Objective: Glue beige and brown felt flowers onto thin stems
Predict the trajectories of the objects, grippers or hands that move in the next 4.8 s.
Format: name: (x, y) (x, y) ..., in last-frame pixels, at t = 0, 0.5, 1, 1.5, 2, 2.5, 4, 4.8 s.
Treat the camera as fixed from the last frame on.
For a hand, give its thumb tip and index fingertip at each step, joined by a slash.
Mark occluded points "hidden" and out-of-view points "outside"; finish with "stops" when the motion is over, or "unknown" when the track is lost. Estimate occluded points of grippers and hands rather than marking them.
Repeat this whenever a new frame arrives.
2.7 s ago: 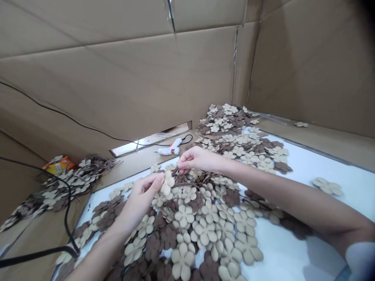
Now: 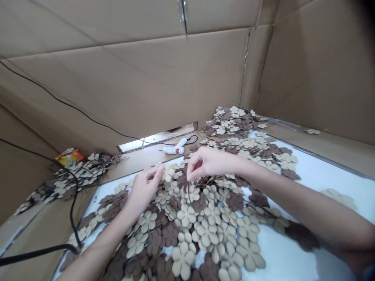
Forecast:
beige felt flower: (168, 175) (175, 181) (174, 185) (174, 188) (174, 188) (175, 188) (172, 183) (175, 182)
thin brown stem: (187, 186) (182, 192) (181, 194) (180, 194) (179, 195) (179, 194) (172, 192) (180, 187)
left hand: (165, 169)/(164, 181) (173, 176)/(171, 190) (174, 176)/(167, 192) (173, 178)/(168, 193) (174, 178)/(168, 193) (173, 178)/(169, 193) (171, 175)/(173, 190) (173, 175)/(177, 186)
right hand: (189, 180)/(189, 180) (179, 186)/(179, 186) (179, 186)/(180, 186) (177, 188)/(180, 185) (178, 185)/(183, 182) (177, 185)/(182, 182) (178, 185)/(176, 175) (186, 175)/(181, 184)

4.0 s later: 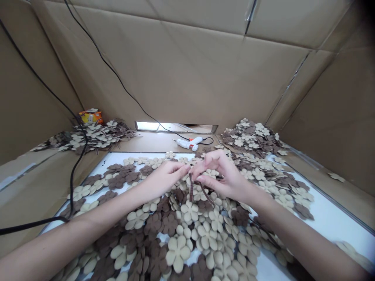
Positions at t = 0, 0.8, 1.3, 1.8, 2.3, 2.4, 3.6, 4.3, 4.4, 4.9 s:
beige felt flower: (188, 175) (192, 175) (196, 176) (197, 179) (194, 178) (194, 178) (194, 182) (195, 180) (194, 180) (191, 178)
thin brown stem: (193, 183) (196, 182) (205, 179) (207, 181) (209, 178) (208, 178) (206, 183) (208, 179) (209, 177) (208, 174)
left hand: (191, 167)/(186, 182) (193, 167)/(192, 179) (198, 171)/(193, 184) (202, 176)/(195, 187) (202, 184)/(196, 188) (202, 184)/(195, 187) (201, 188)/(192, 192) (200, 188)/(193, 191) (199, 187)/(192, 189) (197, 182)/(190, 188)
right hand: (201, 179)/(203, 169) (208, 173)/(200, 179) (204, 184)/(211, 164) (203, 190)/(208, 161) (207, 184)/(212, 158) (207, 182)/(213, 158) (208, 185)/(207, 161) (215, 178)/(210, 159) (220, 174)/(213, 160) (224, 168)/(216, 157)

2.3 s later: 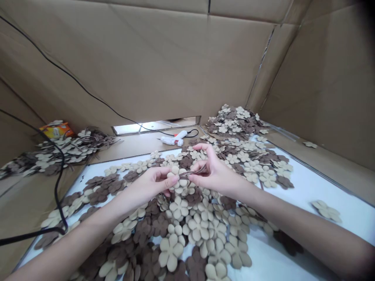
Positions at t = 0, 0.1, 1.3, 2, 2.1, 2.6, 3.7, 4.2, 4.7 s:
left hand: (183, 180)/(179, 185) (183, 180)/(179, 185) (184, 184)/(177, 190) (183, 185)/(177, 189) (182, 184)/(176, 187) (180, 179)/(174, 186) (176, 183)/(171, 187) (178, 190)/(171, 195) (177, 182)/(174, 193)
right hand: (189, 179)/(192, 151) (189, 177)/(193, 151) (189, 180)/(187, 155) (196, 171)/(189, 153) (199, 166)/(192, 153) (204, 160)/(196, 150) (190, 173)/(183, 174) (184, 186)/(184, 182) (186, 184)/(186, 182)

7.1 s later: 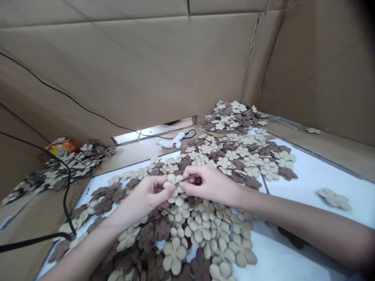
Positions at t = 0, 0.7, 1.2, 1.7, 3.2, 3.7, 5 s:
beige felt flower: (174, 184) (168, 176) (167, 180) (169, 178) (167, 179) (170, 179) (170, 176)
thin brown stem: (187, 179) (181, 174) (181, 175) (182, 173) (181, 173) (183, 177) (183, 168)
left hand: (179, 192)/(174, 197) (173, 183)/(167, 190) (170, 177)/(165, 185) (172, 176)/(169, 185) (171, 180)/(171, 186) (172, 186)/(170, 190) (173, 179)/(170, 187)
right hand: (182, 186)/(187, 188) (191, 158)/(187, 167) (188, 157)/(191, 163) (188, 156)/(188, 165) (189, 163)/(186, 163) (184, 172)/(190, 164) (194, 159)/(193, 150)

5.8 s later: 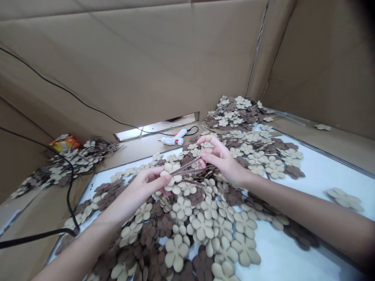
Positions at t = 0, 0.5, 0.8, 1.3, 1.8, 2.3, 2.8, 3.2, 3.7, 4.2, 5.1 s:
beige felt flower: (172, 173) (171, 173) (171, 174) (176, 180) (177, 181) (177, 180) stops
thin brown stem: (186, 166) (186, 165) (186, 168) (190, 179) (190, 178) (190, 177) stops
left hand: (174, 178)/(172, 185) (174, 176)/(170, 185) (174, 178)/(171, 187) (179, 188)/(179, 191) (179, 186)/(180, 192) (179, 181)/(179, 191) (178, 183)/(178, 189) (179, 184)/(179, 188) (181, 182)/(178, 190) (181, 183)/(179, 190) (178, 182)/(178, 191)
right hand: (201, 153)/(199, 145) (205, 148)/(205, 141) (228, 131)/(233, 123) (184, 187)/(183, 161) (187, 179)/(183, 162) (187, 178)/(184, 160) (188, 177)/(184, 160) stops

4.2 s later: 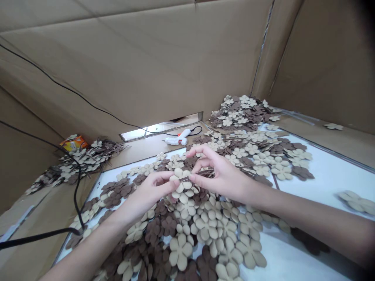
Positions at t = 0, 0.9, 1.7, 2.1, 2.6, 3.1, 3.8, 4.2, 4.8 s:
left hand: (185, 183)/(183, 189) (182, 181)/(182, 190) (183, 179)/(184, 191) (184, 181)/(183, 191) (184, 182)/(182, 191) (185, 180)/(184, 189) (185, 183)/(180, 191) (185, 181)/(180, 190) (181, 176)/(177, 187)

